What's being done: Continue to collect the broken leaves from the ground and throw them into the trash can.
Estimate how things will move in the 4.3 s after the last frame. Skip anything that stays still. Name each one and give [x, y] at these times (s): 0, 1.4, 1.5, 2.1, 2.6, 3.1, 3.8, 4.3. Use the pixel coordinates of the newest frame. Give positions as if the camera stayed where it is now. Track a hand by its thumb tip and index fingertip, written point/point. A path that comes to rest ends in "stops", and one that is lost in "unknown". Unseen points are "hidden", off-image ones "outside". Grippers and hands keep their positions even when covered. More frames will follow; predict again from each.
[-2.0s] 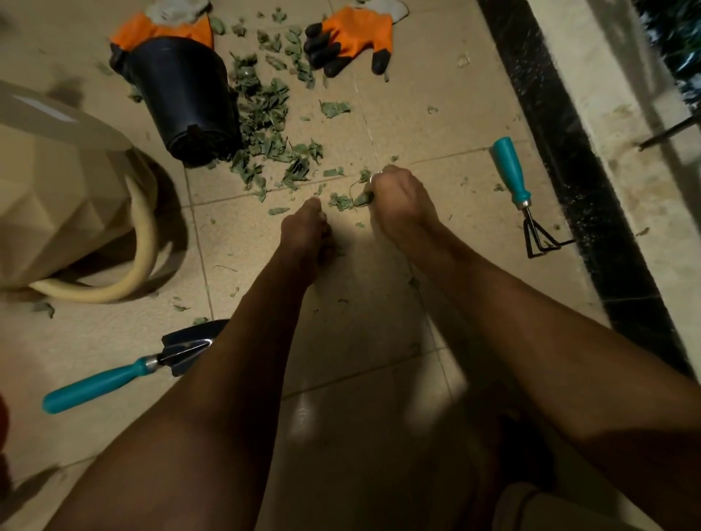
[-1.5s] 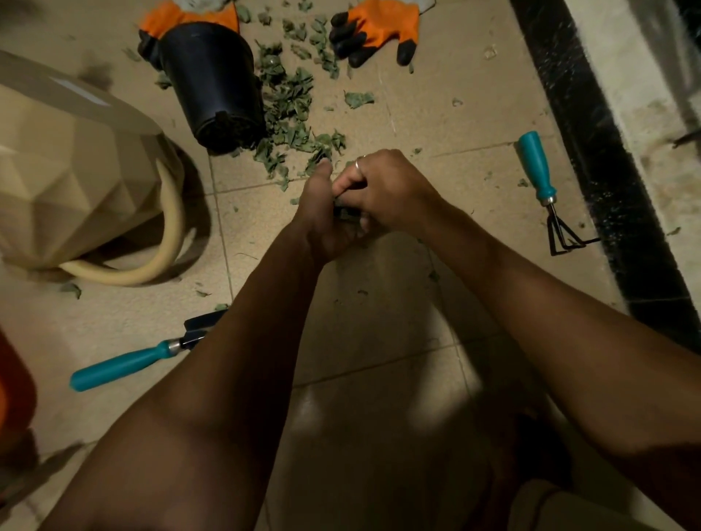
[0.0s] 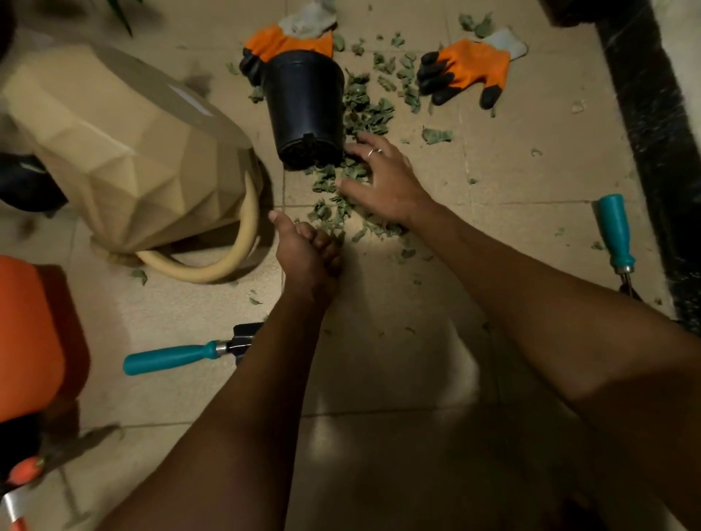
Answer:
bunch of broken green leaves: [350, 175] [309, 218] [309, 227] [303, 218] [305, 212] [305, 229] [280, 237] [291, 231]
left hand: [276, 211]/[308, 237] [297, 199]/[324, 193] [299, 203]/[324, 198] [307, 195]/[328, 194] [310, 205]/[305, 208] [281, 187]/[326, 195] [256, 191]/[275, 216] [266, 194]/[292, 210]
right hand: [336, 180]/[348, 146] [308, 224]/[298, 218] [320, 226]/[307, 225] [312, 204]/[320, 214] [315, 210]/[297, 191] [296, 216]/[295, 208] [328, 251]/[304, 195] [322, 216]/[315, 204]

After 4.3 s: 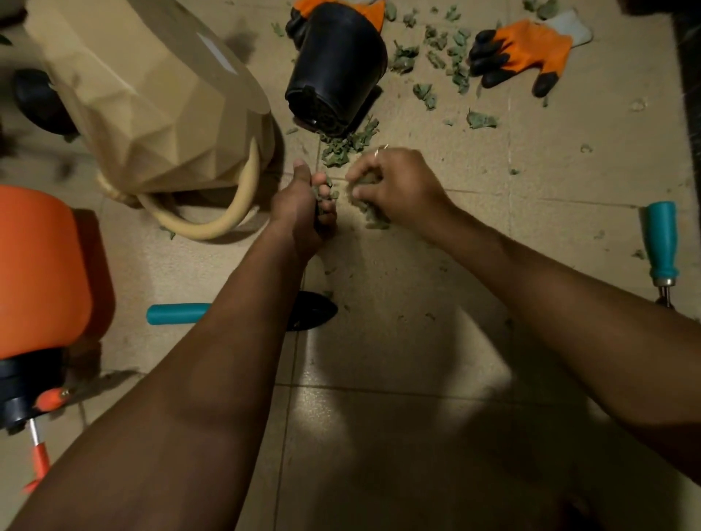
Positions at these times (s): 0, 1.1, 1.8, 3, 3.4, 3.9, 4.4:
bunch of broken green leaves: [322, 203] [336, 199] [329, 210] [297, 214] [297, 212] [319, 183] [327, 206]
black plastic plant pot: [335, 68] [335, 68] [335, 68] [335, 68] [324, 56] [349, 66] [349, 66]
left hand: [301, 162]/[326, 181] [331, 158]/[352, 178] [310, 153]/[348, 173] [279, 169]/[293, 194] [279, 167]/[294, 189] [287, 151]/[321, 171] [303, 151]/[352, 169]
right hand: [356, 190]/[350, 176] [353, 167]/[341, 161] [342, 185]/[325, 182] [336, 180]/[336, 144] [330, 163]/[330, 148] [313, 175]/[312, 153] [319, 178]/[310, 173]

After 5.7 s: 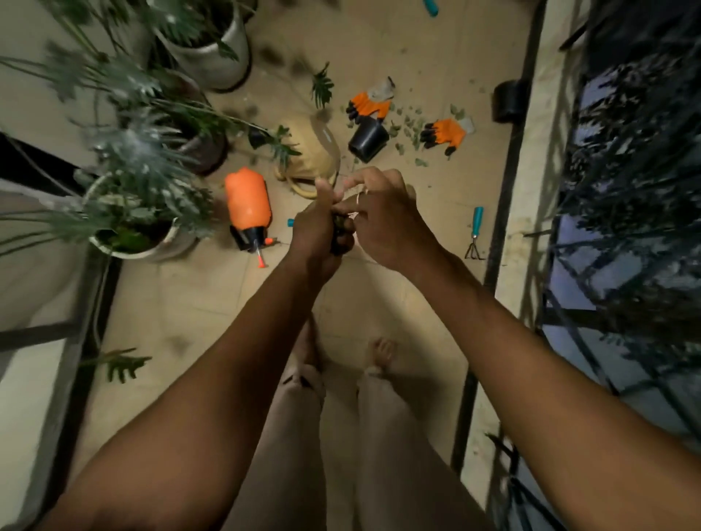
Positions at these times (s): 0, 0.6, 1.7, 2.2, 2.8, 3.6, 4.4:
bunch of broken green leaves: [337, 227] [190, 390] outside outside outside hidden hidden
left hand: [315, 177]/[348, 195] outside outside outside outside [316, 278]/[322, 274] [361, 190]/[360, 192]
right hand: [356, 210]/[336, 205] outside outside outside outside [356, 277]/[347, 270] [389, 198]/[409, 187]

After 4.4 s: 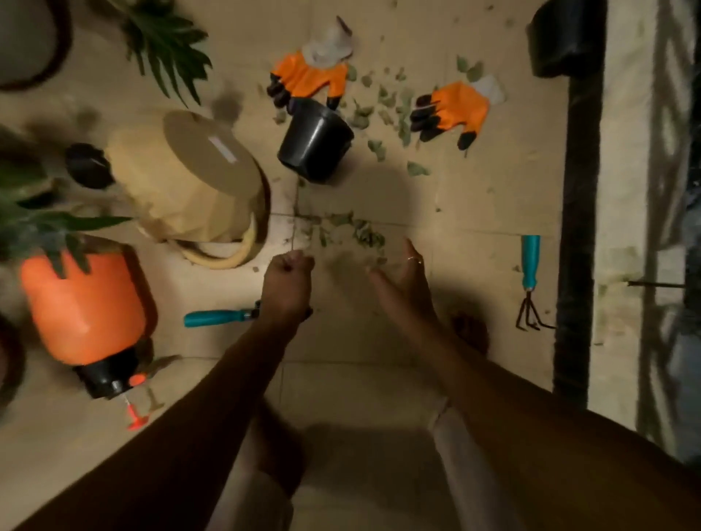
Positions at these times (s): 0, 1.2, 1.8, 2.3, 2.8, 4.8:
small bunch of leaf scraps: [353, 230] [324, 240] [324, 251] [326, 270] [328, 270] [226, 337]
left hand: [309, 256]/[310, 260] [288, 261]/[295, 248] [314, 244]/[336, 251] [308, 243]/[340, 251] [324, 243]/[335, 250] [207, 304]/[224, 320]
right hand: [369, 264]/[405, 234] [330, 257]/[313, 223] [334, 246]/[329, 242] [324, 272]/[318, 260] [348, 222]/[347, 224] [270, 304]/[252, 283]

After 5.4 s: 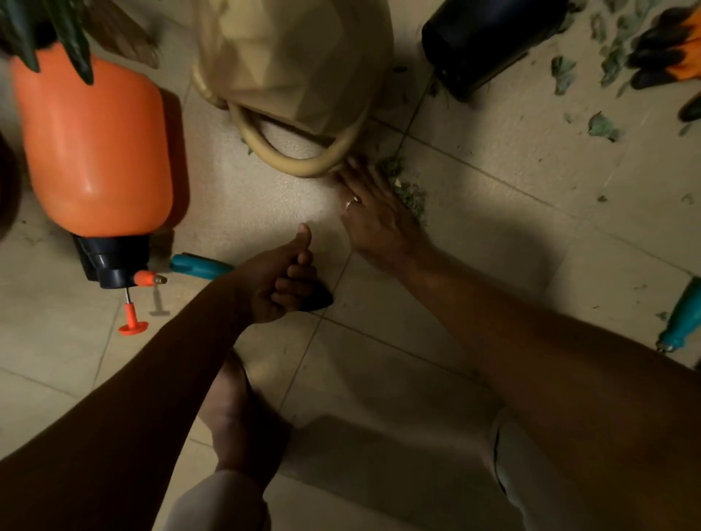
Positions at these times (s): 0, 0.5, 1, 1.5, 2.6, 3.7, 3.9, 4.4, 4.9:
small bunch of leaf scraps: [287, 279] [322, 237] [338, 251] [352, 259] [397, 253] [386, 248] [389, 246] [392, 261] [348, 250]
left hand: [305, 228]/[303, 260] [320, 193]/[332, 218] [337, 203]/[351, 233] [348, 215]/[359, 241] [408, 220]/[437, 228] [373, 181]/[390, 209] [379, 190]/[398, 216] [381, 203]/[415, 242] [339, 187]/[357, 226]
right hand: [344, 205]/[337, 169] [343, 193]/[398, 144] [378, 225]/[372, 184] [397, 219]/[387, 215] [398, 243]/[398, 223] [391, 237]/[390, 224] [396, 229]/[388, 232] [407, 238]/[409, 245] [393, 266]/[441, 211]

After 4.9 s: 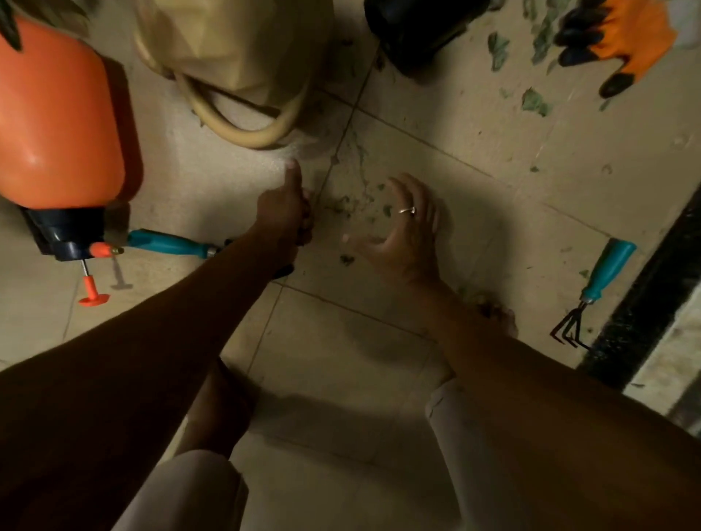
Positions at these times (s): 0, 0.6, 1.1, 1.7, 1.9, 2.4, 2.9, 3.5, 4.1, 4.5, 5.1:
small bunch of leaf scraps: [301, 219] [286, 214] [275, 212] [282, 215] [286, 204] [299, 205] [256, 205] [258, 208] [249, 210] [244, 215] [253, 243]
left hand: [289, 159]/[308, 197] [269, 166]/[289, 201] [257, 164]/[289, 202] [265, 159]/[301, 198] [268, 155]/[314, 190] [269, 155]/[310, 186] [226, 157]/[253, 193] [229, 160]/[253, 194] [224, 163]/[245, 197] [219, 169]/[241, 198] [229, 199]/[252, 225]
right hand: [344, 234]/[388, 183] [320, 168]/[364, 113] [309, 156]/[298, 132] [278, 216]/[278, 189] [285, 196]/[283, 190] [294, 198]/[295, 200] [310, 224]/[357, 155] [334, 199]/[326, 167] [305, 175]/[311, 141] [301, 228]/[275, 181] [319, 229]/[327, 240]

